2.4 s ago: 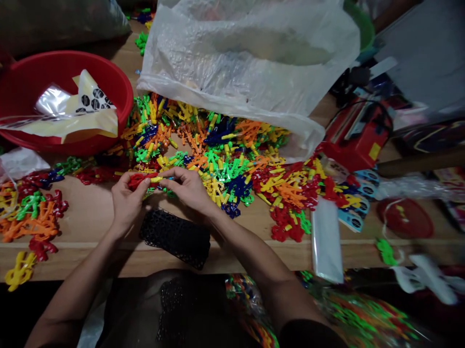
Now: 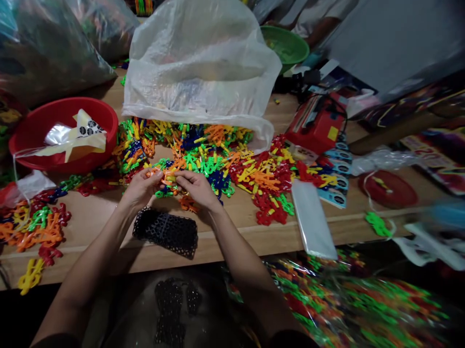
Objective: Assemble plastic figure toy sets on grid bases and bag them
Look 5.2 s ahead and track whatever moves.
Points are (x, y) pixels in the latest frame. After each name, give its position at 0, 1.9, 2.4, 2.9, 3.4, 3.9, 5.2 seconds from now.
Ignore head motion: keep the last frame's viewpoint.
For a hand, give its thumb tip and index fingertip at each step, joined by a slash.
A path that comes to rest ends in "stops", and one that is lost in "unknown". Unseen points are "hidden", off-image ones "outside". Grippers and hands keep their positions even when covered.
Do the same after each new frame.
red plastic figure: (49, 254) (49, 254) (72, 231) (90, 211) (136, 203) (147, 204) hidden
small yellow plastic peg: hidden (245, 196) (227, 190) (206, 191) (157, 196) (157, 204) hidden
left hand: (167, 173)/(160, 174) (138, 206)/(135, 202) (79, 215)/(67, 218) (94, 216)/(88, 210) (138, 203)/(140, 198) (151, 206)/(150, 201) (88, 237)/(68, 225)
right hand: (172, 178)/(169, 179) (241, 198)/(242, 196) (221, 190)/(229, 192) (202, 195)/(205, 190) (160, 200)/(154, 196) (160, 203)/(152, 205) (167, 196)/(166, 193)

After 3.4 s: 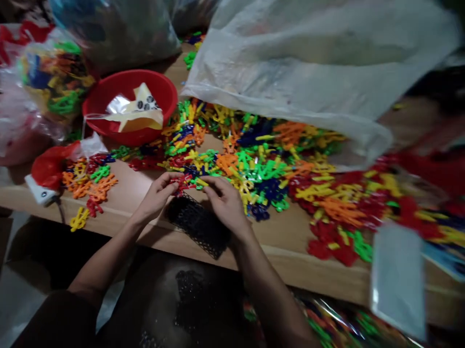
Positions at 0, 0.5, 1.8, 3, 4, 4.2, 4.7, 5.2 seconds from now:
red plastic figure: (180, 183) (201, 187) hidden hidden hidden hidden hidden hidden
yellow plastic figure: hidden hidden hidden hidden (109, 188) (150, 191) (186, 199) (190, 204)
small yellow plastic peg: hidden hidden (213, 175) (194, 187) (184, 198) (181, 191) (194, 196) (199, 201)
left hand: (181, 183)/(183, 179) (196, 190)/(193, 185) (124, 200)/(110, 184) (130, 160)/(132, 159) (115, 189)/(112, 191) (150, 194)/(149, 191) (186, 199)/(184, 197) (190, 205)/(190, 202)
right hand: (204, 187)/(199, 181) (205, 190)/(196, 189) (214, 185)/(212, 181) (199, 196)/(193, 195) (189, 200)/(182, 194) (187, 195)/(181, 192) (194, 197)/(191, 195) (201, 199)/(194, 199)

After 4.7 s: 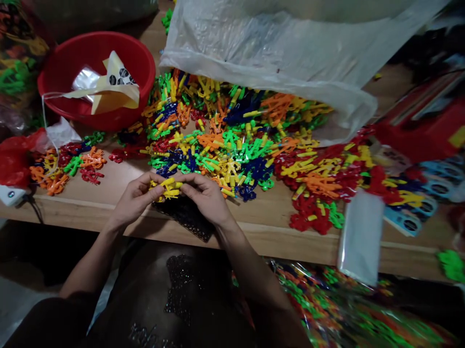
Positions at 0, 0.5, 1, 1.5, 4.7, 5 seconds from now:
yellow plastic figure: (168, 189) (173, 194) (176, 189) (226, 155) hidden hidden
blue printed sticker label: hidden hidden hidden hidden (408, 134) (325, 153)
yellow backing paper strip: hidden hidden hidden hidden outside (396, 154)
left hand: (167, 189)/(167, 186) (173, 195)/(173, 190) (179, 190)/(176, 187) (184, 179)/(178, 156) unknown
right hand: (177, 186)/(173, 183) (183, 187)/(178, 188) (183, 185)/(179, 185) (232, 165)/(234, 148) (430, 189)/(419, 180) (325, 184)/(374, 159)

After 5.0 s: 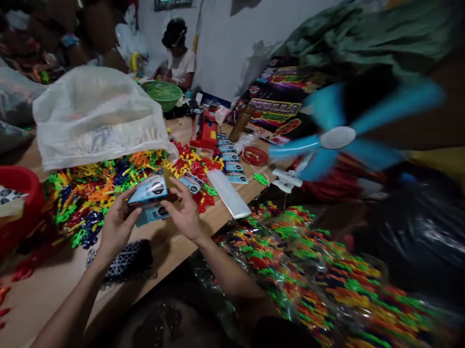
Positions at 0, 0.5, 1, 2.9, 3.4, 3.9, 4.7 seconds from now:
blue printed sticker label: (148, 190) (141, 178) (175, 219) (176, 191) (211, 192) (179, 209) (138, 239)
yellow backing paper strip: (167, 179) (147, 199) (178, 263) (173, 252) (186, 245) (182, 234) (163, 220)
left hand: (145, 206)/(137, 189) (126, 184)/(128, 180) (142, 192)/(150, 203) (176, 237)/(176, 218) (181, 255)/(184, 238) (181, 245)/(176, 230) (125, 246)/(123, 251)
right hand: (161, 202)/(164, 184) (160, 175)/(154, 175) (176, 206)/(163, 176) (184, 190)/(195, 191) (219, 184)/(228, 185) (184, 209)/(199, 215) (152, 237)/(157, 230)

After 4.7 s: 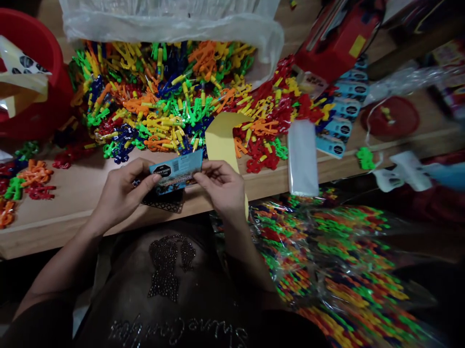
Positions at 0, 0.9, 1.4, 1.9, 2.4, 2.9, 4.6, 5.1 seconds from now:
blue printed sticker label: (176, 171) (159, 191) (157, 190) (158, 189) (159, 189) (165, 194) hidden hidden
yellow backing paper strip: (224, 150) (224, 150) (224, 150) (224, 150) (224, 150) (224, 150) (226, 163) hidden
black plastic grid base: (163, 198) (163, 198) (163, 198) (163, 198) (163, 198) (155, 201) hidden (32, 200)
left hand: (161, 176)/(155, 178) (145, 184)/(143, 167) (141, 181)/(141, 161) (140, 181)/(141, 161) (139, 180)/(144, 167) (161, 199)/(161, 182) (106, 150)/(103, 142) (211, 148)/(211, 123)
right hand: (192, 174)/(200, 168) (174, 191)/(175, 198) (171, 190)/(171, 195) (171, 189)/(171, 195) (169, 189)/(174, 191) (169, 197)/(167, 184) (206, 146)/(231, 110) (240, 160)/(249, 127)

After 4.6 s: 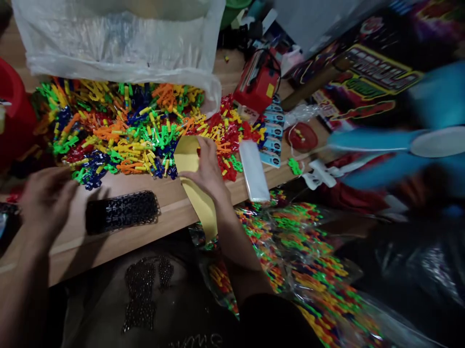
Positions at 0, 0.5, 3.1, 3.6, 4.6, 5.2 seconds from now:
strip of blue sticker labels: hidden (195, 163) hidden (160, 190) stops
blue printed sticker label: hidden hidden (198, 154) (173, 197) (135, 209) (137, 199)
black plastic grid base: (122, 212) (122, 212) (122, 212) (122, 212) (122, 205) (127, 198)
left hand: (77, 181)/(73, 173) (180, 172)/(178, 150) unknown
right hand: (177, 169)/(194, 139) (205, 181)/(208, 154) (213, 161)/(216, 162) (179, 189)/(192, 191) (138, 203)/(155, 202) (141, 193)/(157, 194)

